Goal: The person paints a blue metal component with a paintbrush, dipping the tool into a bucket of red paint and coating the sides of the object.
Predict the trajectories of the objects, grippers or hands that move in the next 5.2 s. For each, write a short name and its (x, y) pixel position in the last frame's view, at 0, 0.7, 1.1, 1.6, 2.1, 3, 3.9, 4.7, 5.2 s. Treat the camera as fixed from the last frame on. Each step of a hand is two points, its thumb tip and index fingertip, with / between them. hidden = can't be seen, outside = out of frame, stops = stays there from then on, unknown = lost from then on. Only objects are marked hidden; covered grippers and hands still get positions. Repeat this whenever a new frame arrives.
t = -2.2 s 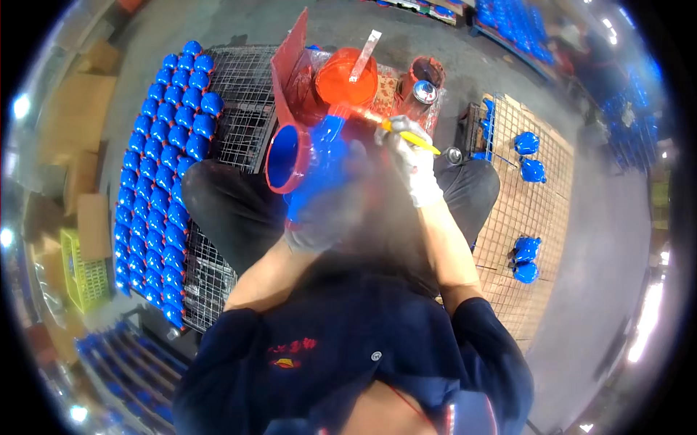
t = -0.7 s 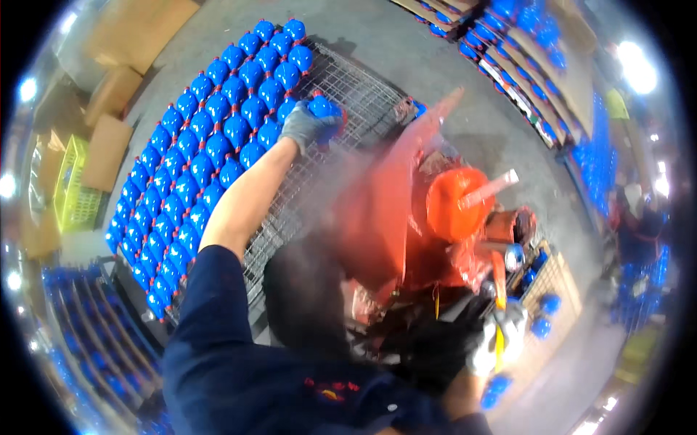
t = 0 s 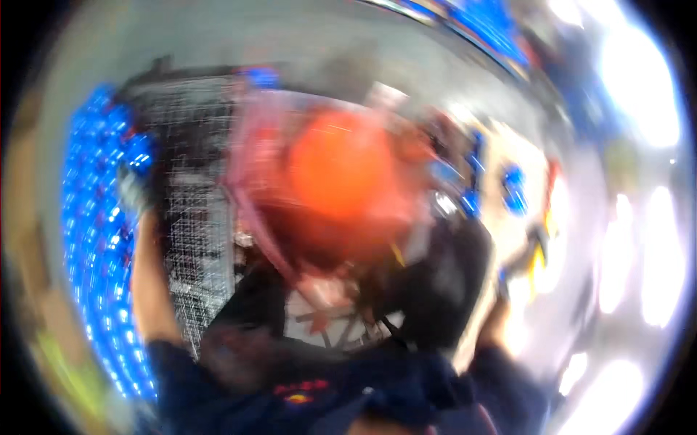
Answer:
yellow-handled paintbrush: (542, 234) (511, 187) (585, 255) (502, 283) (475, 353) (478, 363) (418, 224) (522, 283) (515, 343)
blue metal valve housing: (137, 152) hidden hidden (142, 174) stops
blue metal valve housing: (515, 200) (519, 204) (547, 263) (438, 395) (410, 393) (385, 402) (297, 381) (385, 372) (434, 388)
left hand: (158, 158)/(127, 157) (94, 333)/(71, 329) (380, 284)/(374, 236) (432, 402)/(424, 345) (386, 380)/(403, 376) (335, 410)/(365, 356) (216, 377)/(274, 302) (371, 336)/(347, 348) (393, 365)/(424, 377)
right hand: (501, 230)/(502, 217) (502, 197)/(501, 192) (558, 265)/(568, 267) (533, 302)/(508, 255) (474, 362)/(474, 343) (473, 364)/(483, 369) (409, 231)/(404, 223) (517, 284)/(531, 273) (528, 349)/(521, 324)

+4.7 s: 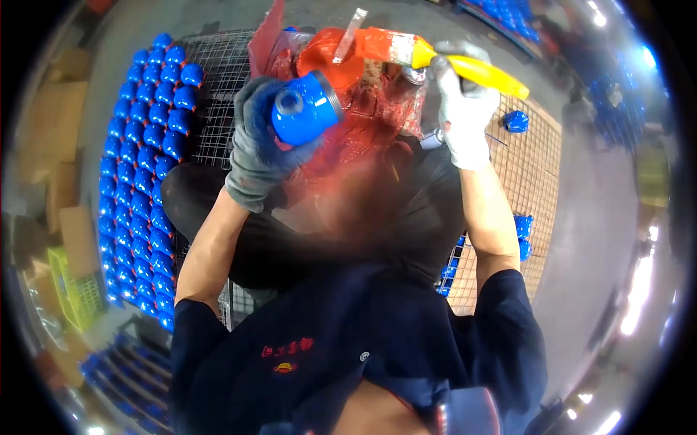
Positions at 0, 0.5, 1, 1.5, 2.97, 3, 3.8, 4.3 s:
yellow-handled paintbrush: (436, 59) (438, 97) (447, 163) (398, 164) (407, 127) (408, 127) (391, 117) (458, 85)
blue metal valve housing: (303, 109) (374, 179) (329, 151) (291, 137) (361, 200) (359, 198) (293, 166) (157, 86)
left hand: (316, 132)/(278, 80) (336, 176)/(352, 156) (336, 171)/(301, 111) (277, 130)/(297, 98) (342, 215)/(348, 152) (342, 214)/(345, 151) (284, 142)/(342, 135) (145, 93)/(165, 84)
right hand: (430, 60)/(436, 45) (435, 72)/(433, 73) (416, 172)/(423, 145) (398, 189)/(399, 173) (397, 114)/(409, 125) (400, 119)/(410, 129) (392, 131)/(393, 120) (461, 98)/(466, 91)

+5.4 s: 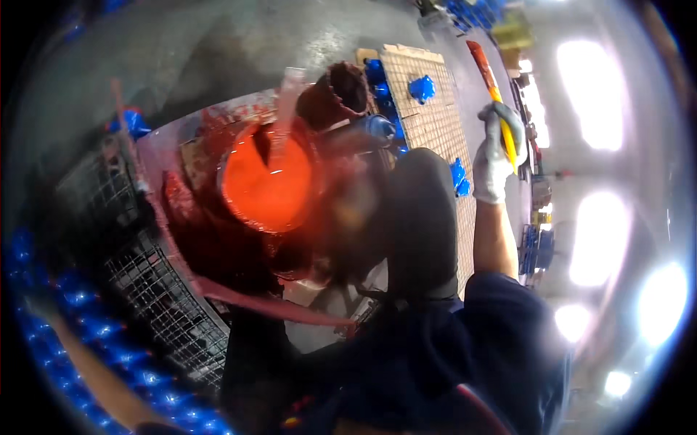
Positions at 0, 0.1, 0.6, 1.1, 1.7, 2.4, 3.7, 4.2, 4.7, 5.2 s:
yellow-handled paintbrush: (497, 100) (493, 112) (414, 93) (553, 158) (479, 226) (500, 292) (407, 198) (364, 200) (527, 236) (521, 280)
blue metal valve housing: (421, 89) (421, 89) (425, 89) (516, 201) (449, 336) (454, 333) (420, 389) (378, 408) (452, 326) (468, 323)
left hand: (43, 269)/(31, 272) (61, 304)/(47, 308) outside (474, 251)/(449, 209) (443, 325)/(428, 328) (426, 335)/(442, 329) (399, 428)/(369, 365) outside/(323, 378) (417, 318)/(446, 339) (439, 318)/(465, 325)
right hand: (489, 115)/(492, 103) (481, 122)/(480, 113) (408, 99)/(403, 98) (532, 184)/(541, 175) (484, 230)/(480, 212) (505, 306)/(491, 286) (402, 206)/(399, 203) (362, 203)/(354, 202) (537, 241)/(527, 223) (536, 284)/(525, 268)

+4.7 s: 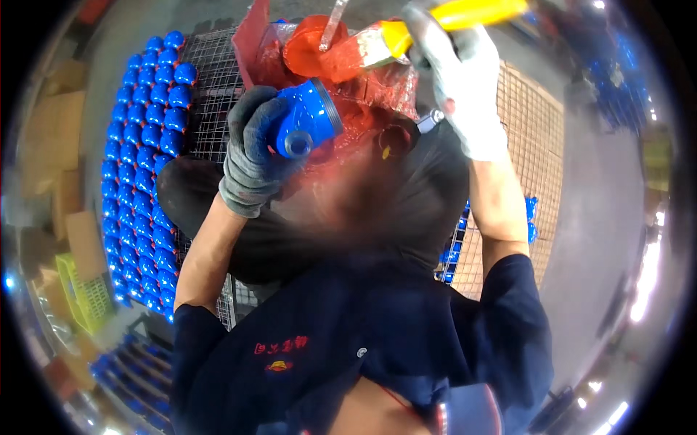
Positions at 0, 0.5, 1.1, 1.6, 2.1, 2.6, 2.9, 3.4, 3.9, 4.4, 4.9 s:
yellow-handled paintbrush: (412, 34) (401, 87) (377, 144) (390, 119) (446, 75) (373, 106) (376, 103) (396, 88) (380, 54) (450, 52) (476, 51)
blue metal valve housing: (305, 117) (332, 153) (279, 119) (252, 133) (281, 150) (332, 177) (316, 168) (279, 144) (199, 91) (126, 95) (190, 49)
left hand: (308, 139)/(280, 98) (330, 167)/(318, 133) (299, 144)/(263, 92) (227, 113)/(292, 115) (276, 132)/(282, 108) (332, 203)/(332, 140) (328, 197)/(312, 129) (245, 123)/(301, 106) (175, 96)/(228, 63) (108, 109)/(139, 84) (206, 50)/(181, 55)
right hand: (407, 22)/(411, 22) (392, 57)/(395, 56) (368, 164)/(365, 144) (407, 155)/(393, 127) (444, 74)/(440, 48) (360, 78)/(380, 100) (365, 90)/(374, 101) (397, 101)/(392, 87) (382, 69)/(378, 60) (458, 68)/(459, 60) (480, 60)/(480, 42)

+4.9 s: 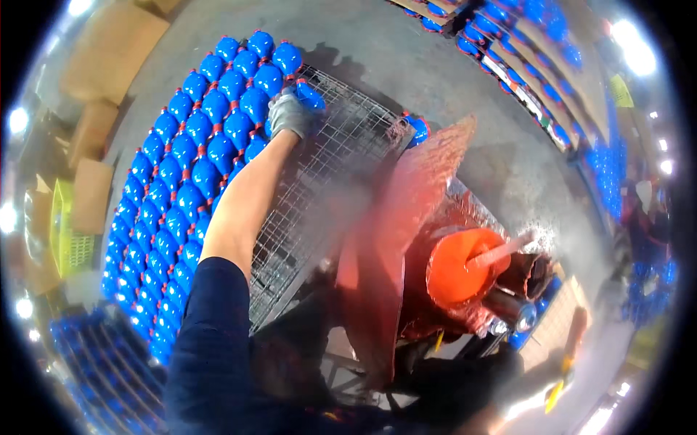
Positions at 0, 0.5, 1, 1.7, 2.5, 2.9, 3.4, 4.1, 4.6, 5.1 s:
yellow-handled paintbrush: (567, 364) (573, 394) (508, 414) outside outside outside outside (494, 403) (479, 326) (520, 378)
blue metal valve housing: (307, 98) (301, 97) hidden hidden (301, 120) stops
blue metal valve housing: (506, 414) (506, 414) (510, 411) outside (390, 434) outside outside outside (383, 406) (417, 392)
left hand: (326, 113)/(291, 92) (294, 103)/(275, 81) (182, 269)/(172, 252) (496, 423)/(503, 402) outside outside outside/(395, 423) outside (314, 392)/(416, 364) (416, 407)/(405, 366)
right hand: (563, 372)/(575, 362) (565, 382)/(571, 379) (499, 416)/(502, 411) outside outside outside outside (483, 406)/(492, 402) (475, 327)/(472, 320) (508, 376)/(519, 381)

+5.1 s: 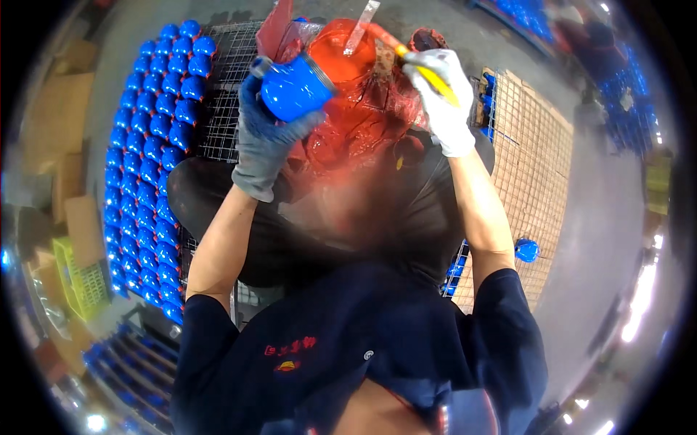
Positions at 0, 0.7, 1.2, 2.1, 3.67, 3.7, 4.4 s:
yellow-handled paintbrush: (414, 62) (457, 119) (438, 181) (441, 153) (410, 119) (403, 118) (482, 77)
blue metal valve housing: (294, 87) (369, 168) (327, 135) (289, 163) (295, 160) (294, 162) (189, 48)
left hand: (310, 108)/(270, 71) (350, 180)/(362, 155) (351, 176)/(304, 106) (291, 133)/(351, 150) (278, 139)/(328, 130) (281, 141)/(330, 130) (186, 38)/(182, 43)
right hand: (408, 73)/(410, 59) (461, 93)/(455, 91) (417, 191)/(429, 175) (450, 181)/(447, 165) (409, 134)/(411, 121) (401, 132)/(403, 119) (481, 80)/(480, 84)

